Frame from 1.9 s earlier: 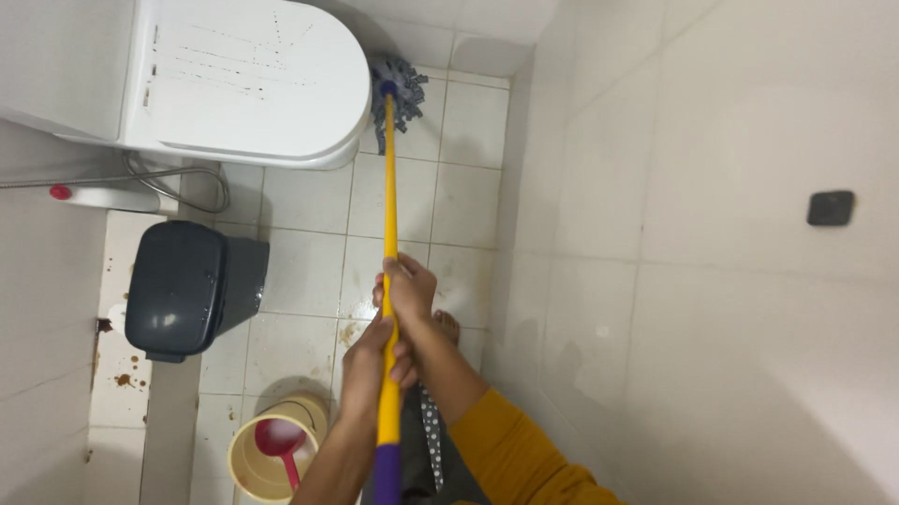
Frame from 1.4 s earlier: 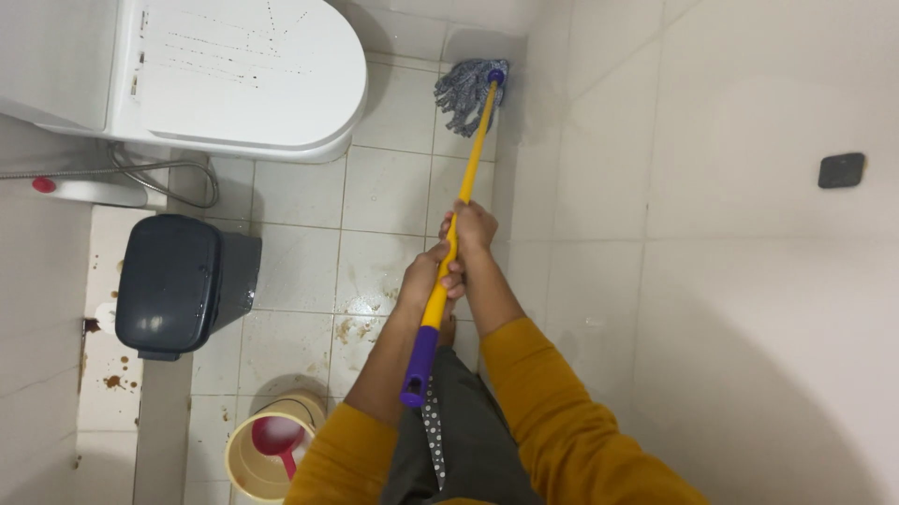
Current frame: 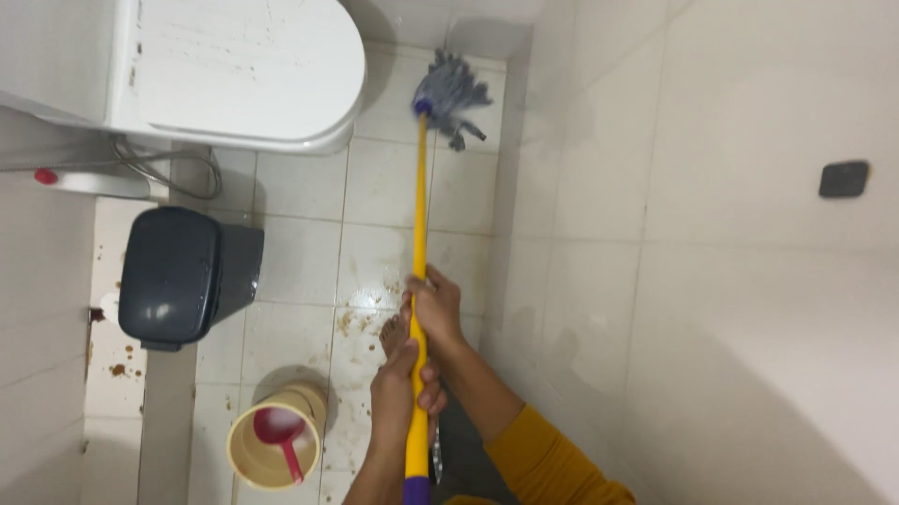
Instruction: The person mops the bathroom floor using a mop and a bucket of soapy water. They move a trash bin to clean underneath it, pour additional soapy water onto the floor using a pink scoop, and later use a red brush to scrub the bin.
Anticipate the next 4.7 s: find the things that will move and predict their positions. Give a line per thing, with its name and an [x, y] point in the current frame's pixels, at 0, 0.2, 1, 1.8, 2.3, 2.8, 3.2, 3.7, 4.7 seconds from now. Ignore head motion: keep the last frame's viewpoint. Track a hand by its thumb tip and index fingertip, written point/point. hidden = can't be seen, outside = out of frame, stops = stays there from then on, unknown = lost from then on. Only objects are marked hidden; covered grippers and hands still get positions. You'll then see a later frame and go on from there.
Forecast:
yellow-handled mop with grey strings: [420, 245] [412, 213] [376, 201] [430, 193] [447, 229] [467, 236] [459, 229] [432, 226] [404, 186]
left hand: [409, 344]/[417, 318] [413, 294]/[421, 281] [398, 293]/[407, 279] [428, 260]/[431, 239] [437, 295]/[439, 272] [451, 312]/[462, 297] [438, 310]/[451, 291] [412, 316]/[428, 306] [425, 249]/[431, 234]
right hand: [411, 274]/[409, 270] [405, 239]/[404, 244] [378, 227]/[375, 230] [430, 214]/[426, 216] [446, 248]/[445, 246] [460, 261]/[464, 253] [443, 258]/[449, 248] [415, 261]/[433, 241] [408, 206]/[403, 205]

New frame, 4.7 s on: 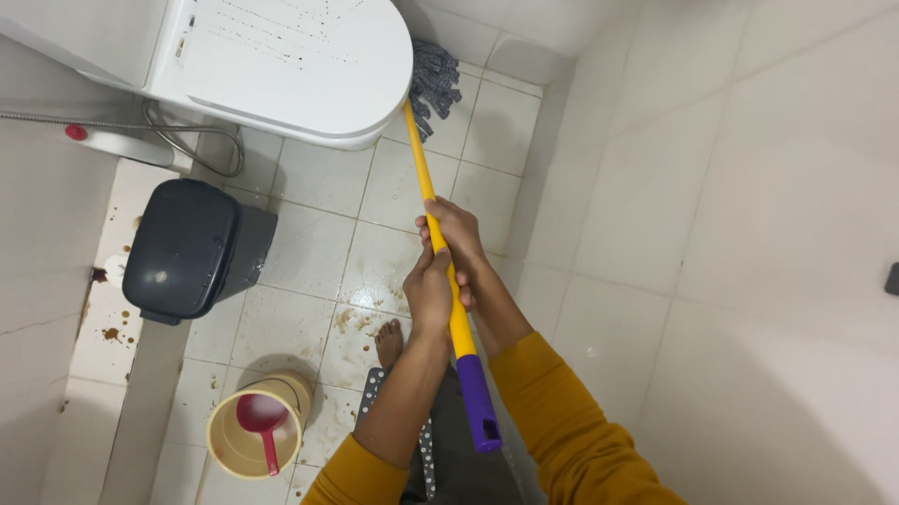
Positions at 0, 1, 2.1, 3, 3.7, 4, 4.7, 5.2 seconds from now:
yellow-handled mop with grey strings: [426, 185] [413, 26] [507, 49] [521, 43] [538, 111] [511, 188] [433, 333] [407, 433]
left hand: [442, 250]/[448, 235] [451, 58]/[453, 18] [541, 93]/[560, 76] [528, 68]/[520, 75] [536, 124]/[538, 100] [507, 224]/[508, 197] [424, 354]/[438, 346] outside
right hand: [427, 205]/[421, 204] [455, 52]/[464, 30] [641, 43]/[660, 35] [568, 3]/outside [535, 112]/[547, 93] [489, 250]/[509, 228] [441, 355]/[439, 334] [410, 418]/[392, 412]

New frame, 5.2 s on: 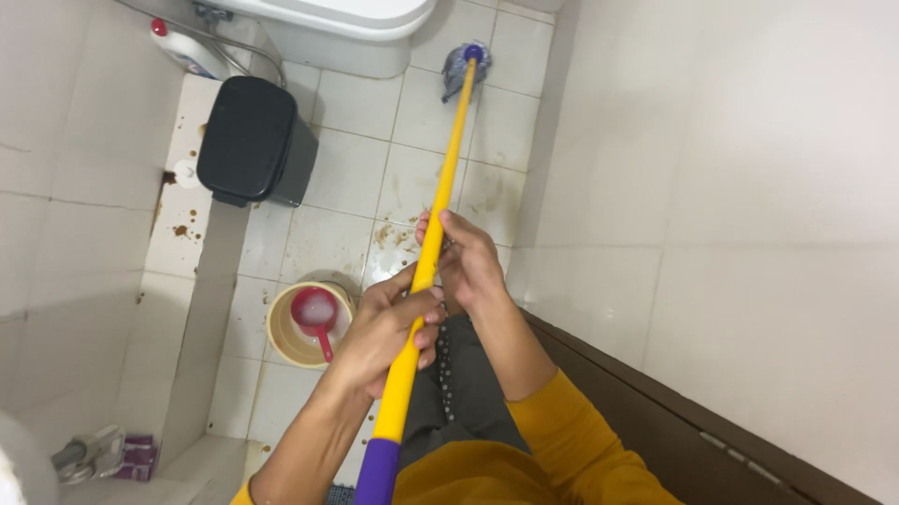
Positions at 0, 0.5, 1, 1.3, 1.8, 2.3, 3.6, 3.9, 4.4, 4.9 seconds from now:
yellow-handled mop with grey strings: [444, 194] [510, 170] [527, 156] [487, 221] [481, 255] [488, 144] [487, 173] [418, 256] [391, 255] [343, 277]
left hand: [438, 294]/[446, 276] [501, 219]/[510, 220] [507, 217]/[520, 214] [463, 314]/[471, 291] [463, 357]/[473, 337] [475, 201]/[484, 206] [460, 238]/[469, 245] [383, 352]/[399, 350] [376, 337]/[392, 334] [346, 356]/[364, 347]
right hand: [445, 211]/[430, 213] [502, 189]/[492, 194] [517, 185]/[512, 187] [468, 253]/[464, 250] [462, 275]/[457, 275] [476, 179]/[471, 181] [476, 201]/[491, 192] [407, 295]/[414, 283] [385, 275]/[401, 258] [345, 299]/[362, 274]

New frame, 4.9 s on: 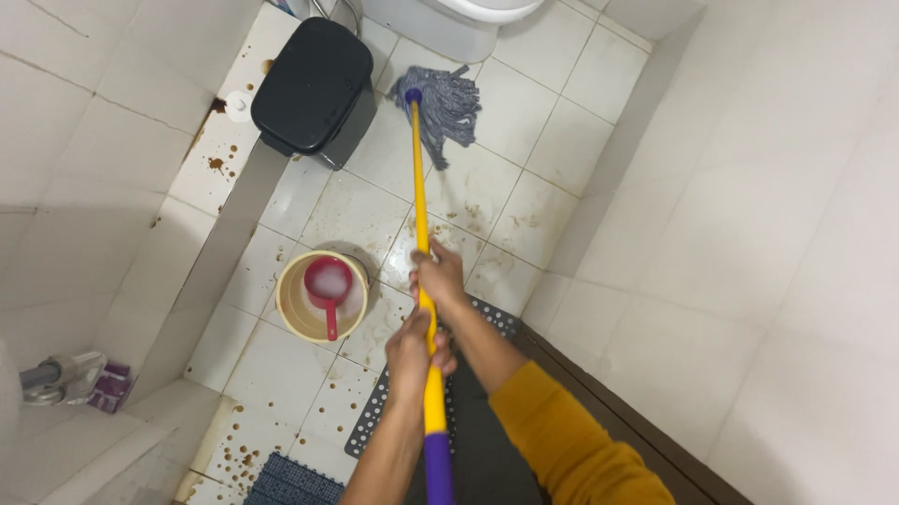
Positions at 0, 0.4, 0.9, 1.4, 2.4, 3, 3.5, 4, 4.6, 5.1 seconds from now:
yellow-handled mop with grey strings: [423, 231] [425, 196] [449, 169] [459, 106] [437, 75] [414, 77] [424, 106] [423, 120] [446, 169] [415, 189]
left hand: [424, 310]/[439, 306] [452, 283]/[454, 274] [483, 241]/[501, 245] [487, 174]/[506, 180] [472, 143]/[487, 149] [440, 138]/[454, 142] [446, 165]/[459, 169] [442, 174]/[455, 178] [489, 267]/[463, 233] [426, 264]/[428, 252]
right hand: [414, 255]/[428, 235] [414, 223]/[416, 220] [449, 203]/[447, 198] [464, 145]/[463, 141] [445, 109]/[444, 114] [427, 121]/[425, 130] [431, 131]/[428, 135] [457, 175]/[460, 192] [477, 238]/[467, 245] [416, 204]/[409, 222]

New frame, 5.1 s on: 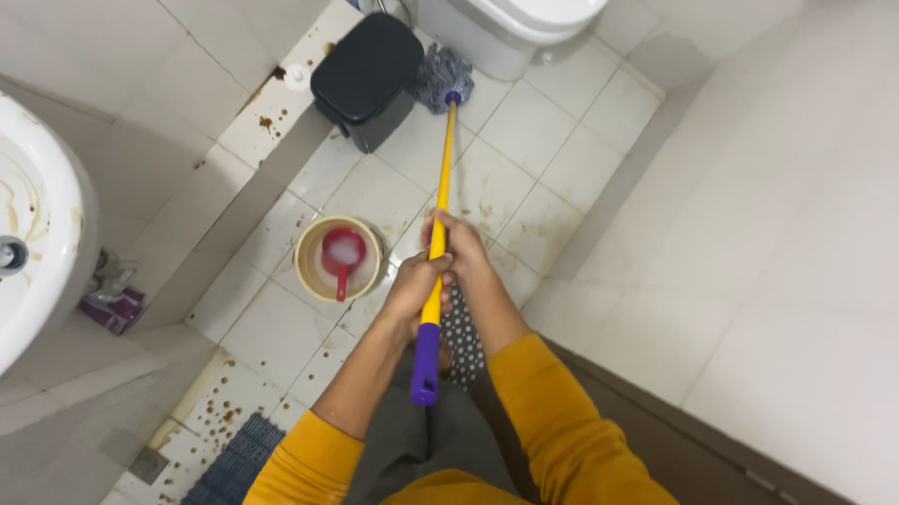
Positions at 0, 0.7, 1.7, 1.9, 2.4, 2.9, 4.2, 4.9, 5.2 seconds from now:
yellow-handled mop with grey strings: [444, 194] [396, 331] [456, 299] [470, 283] [475, 286] [486, 348] [617, 150] [548, 244] [448, 292]
left hand: [446, 259]/[449, 250] [368, 468]/[384, 446] [425, 377]/[442, 369] [438, 357]/[453, 351] [444, 353]/[457, 348] [430, 432]/[441, 411] [608, 184]/[608, 185] [526, 310]/[532, 299] [398, 414]/[412, 378]
right hand: [439, 210]/[430, 226] [401, 323]/[390, 332] [447, 317]/[451, 307] [461, 300]/[467, 292] [462, 299]/[460, 295] [461, 369]/[459, 364] [599, 168]/[601, 169] [528, 260]/[539, 256] [415, 317]/[430, 307]

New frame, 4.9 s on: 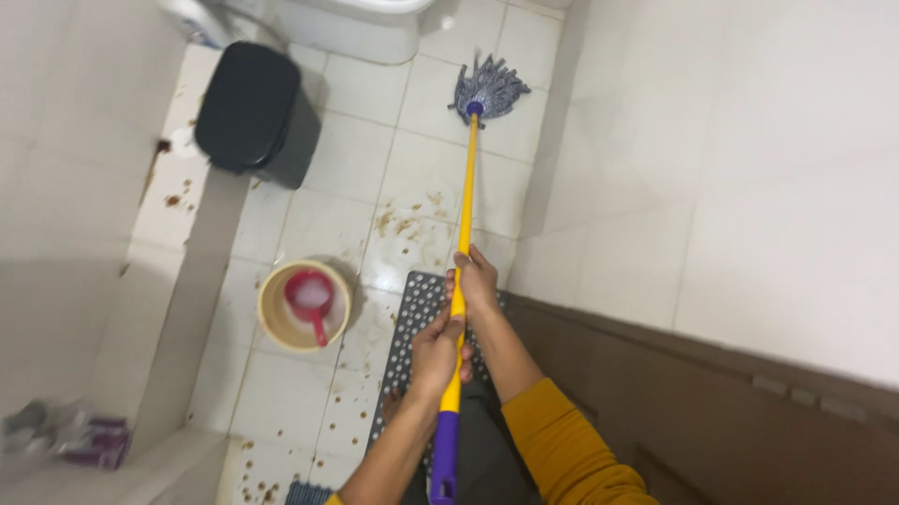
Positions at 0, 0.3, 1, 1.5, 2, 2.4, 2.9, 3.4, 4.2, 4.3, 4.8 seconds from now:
yellow-handled mop with grey strings: [465, 236] [362, 340] [375, 288] [395, 269] [367, 497] [403, 422] [414, 450] [442, 445] [392, 450] [379, 473] [352, 473]
left hand: [459, 318]/[465, 301] outside/[349, 452] [381, 379]/[394, 375] [381, 370]/[393, 361] outside outside outside outside outside outside outside
right hand: [456, 257]/[469, 246] [347, 374]/[364, 353] [377, 320]/[388, 302] [391, 308]/[402, 293] outside [390, 443]/[389, 444] [397, 466]/[413, 447] [427, 481]/[428, 472] [379, 461]/[382, 453] [364, 489]/[368, 478] outside

